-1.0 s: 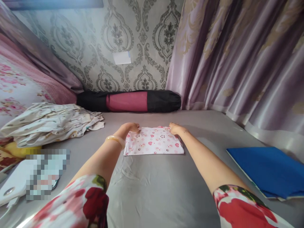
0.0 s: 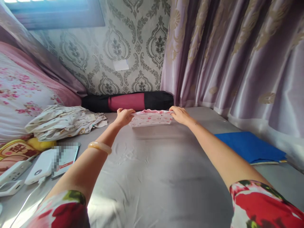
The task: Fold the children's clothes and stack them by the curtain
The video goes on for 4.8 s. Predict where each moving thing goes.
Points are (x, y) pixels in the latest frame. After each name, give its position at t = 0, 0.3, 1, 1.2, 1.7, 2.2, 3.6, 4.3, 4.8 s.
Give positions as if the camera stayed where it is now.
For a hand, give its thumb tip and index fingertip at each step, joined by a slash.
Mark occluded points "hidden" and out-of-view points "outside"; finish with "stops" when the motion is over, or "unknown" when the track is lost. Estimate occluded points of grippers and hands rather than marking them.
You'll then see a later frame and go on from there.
white child's shirt with pink print and pink collar: (152, 118) (153, 131) (152, 136) stops
left hand: (132, 116)/(135, 114) (131, 135)/(137, 133) (120, 151)/(132, 145) (127, 143)/(135, 139) (151, 133)/(152, 129) (151, 133)/(150, 129) (140, 133)/(140, 131) (152, 140)/(151, 134) (140, 133)/(138, 131)
right hand: (172, 114)/(169, 113) (176, 132)/(171, 131) (179, 144)/(172, 145) (172, 138)/(167, 140) (153, 133)/(152, 129) (155, 132)/(155, 128) (164, 132)/(164, 128) (155, 138)/(155, 132) (165, 131)/(167, 127)

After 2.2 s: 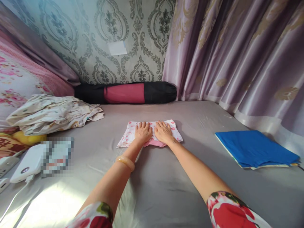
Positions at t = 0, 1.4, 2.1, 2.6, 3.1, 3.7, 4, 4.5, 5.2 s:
left hand: (150, 128)/(149, 124) (139, 129)/(138, 126) (152, 136)/(150, 130) (138, 129)/(136, 125) (139, 128)/(137, 126) (144, 129)/(142, 125) (145, 129)/(143, 127) (151, 131)/(148, 127) (133, 133)/(134, 129)
right hand: (155, 128)/(156, 123) (164, 128)/(165, 123) (155, 134)/(155, 127) (166, 126)/(168, 122) (165, 126)/(167, 122) (159, 128)/(159, 124) (158, 128)/(159, 124) (154, 130)/(155, 124) (145, 129)/(148, 124)

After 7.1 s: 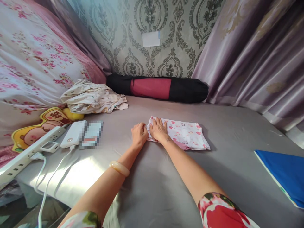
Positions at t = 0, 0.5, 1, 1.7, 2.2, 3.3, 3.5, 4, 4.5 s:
left hand: (143, 127)/(146, 126) (140, 127)/(143, 122) (144, 127)/(147, 123) (156, 131)/(158, 127) stops
right hand: (151, 124)/(153, 119) (147, 124)/(149, 118) (153, 123)/(152, 118) (160, 126)/(160, 121) (169, 128)/(169, 123) (177, 129)/(177, 124) (179, 129)/(178, 124) (185, 129)/(185, 124) (190, 129)/(190, 124)

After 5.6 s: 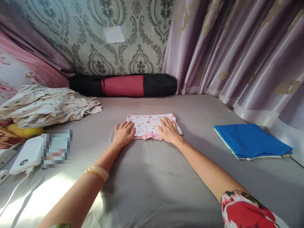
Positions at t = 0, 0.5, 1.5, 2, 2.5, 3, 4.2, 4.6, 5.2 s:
white child's shirt with pink print and pink collar: (151, 126) (151, 126) (151, 127) (151, 127) (153, 127) (188, 124) (251, 138) (252, 137) (246, 138)
left hand: (134, 128)/(135, 124) (132, 128)/(134, 123) (130, 124)/(127, 124) (130, 124)/(127, 125) (135, 120)/(131, 121) (166, 118)/(159, 121) (232, 135)/(219, 136) (226, 135)/(220, 137) (224, 135)/(214, 131)
right hand: (158, 126)/(160, 120) (161, 124)/(160, 119) (171, 124)/(171, 123) unknown

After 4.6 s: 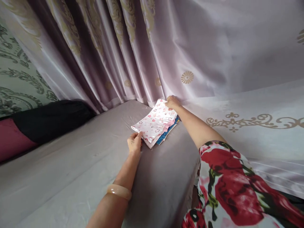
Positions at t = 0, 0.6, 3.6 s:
right hand: (165, 105)/(166, 104) (167, 108)/(167, 106) (64, 196)/(67, 181)

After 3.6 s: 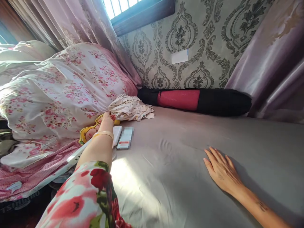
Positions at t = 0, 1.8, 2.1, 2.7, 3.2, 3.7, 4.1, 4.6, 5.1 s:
cream long-sleeved baby top with small print: (131, 106) (155, 105) (188, 128) (203, 146) (220, 155) (212, 156) (216, 158) stops
left hand: (111, 110)/(112, 110) (153, 86)/(151, 85) (192, 101)/(190, 98) (228, 139)/(222, 126) (215, 152)/(209, 136) (205, 146)/(198, 141) (205, 146)/(200, 143) (213, 138)/(204, 142) (213, 144)/(203, 141)
right hand: (206, 160)/(205, 151) (206, 160)/(204, 151) (210, 158)/(206, 151) (236, 141)/(229, 142) (257, 140)/(246, 144) (251, 150)/(242, 148) (261, 150)/(250, 147) (249, 149)/(246, 150) (257, 146)/(252, 150)

